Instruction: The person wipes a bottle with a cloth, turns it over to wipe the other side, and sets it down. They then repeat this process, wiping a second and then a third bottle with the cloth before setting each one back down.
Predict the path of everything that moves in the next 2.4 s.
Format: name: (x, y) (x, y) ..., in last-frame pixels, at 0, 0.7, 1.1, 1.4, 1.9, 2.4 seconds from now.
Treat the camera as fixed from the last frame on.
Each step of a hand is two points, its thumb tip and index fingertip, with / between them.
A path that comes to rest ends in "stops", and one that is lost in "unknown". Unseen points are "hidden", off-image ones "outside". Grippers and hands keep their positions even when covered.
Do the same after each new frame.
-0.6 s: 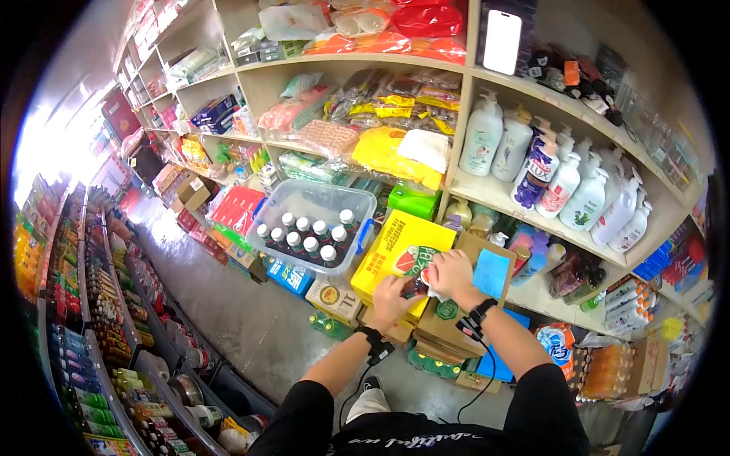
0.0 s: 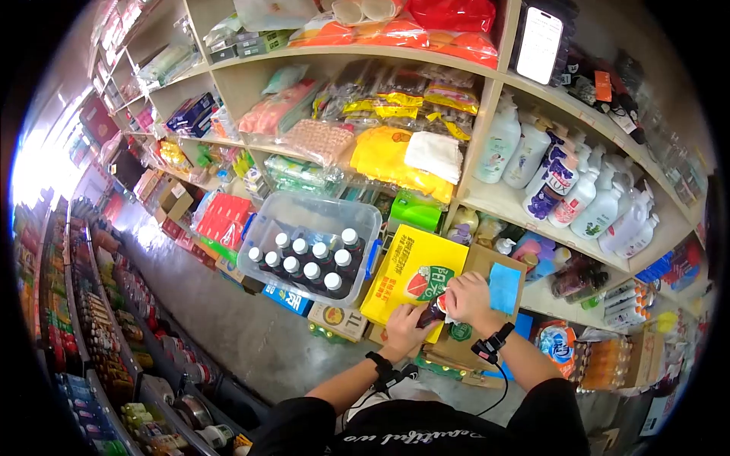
white wiping cloth: (446, 307) (448, 309) (458, 303) (465, 302) (453, 314) (439, 306)
left hand: (438, 322)/(428, 305) (437, 321)/(424, 306) (431, 315)/(422, 293) (429, 315)/(419, 295) (427, 318)/(418, 298) (415, 291)/(407, 295)
right hand: (448, 291)/(454, 291) (448, 288)/(453, 289) (458, 288)/(459, 284) (470, 276)/(469, 283) (456, 296)/(460, 295) (442, 288)/(449, 293)

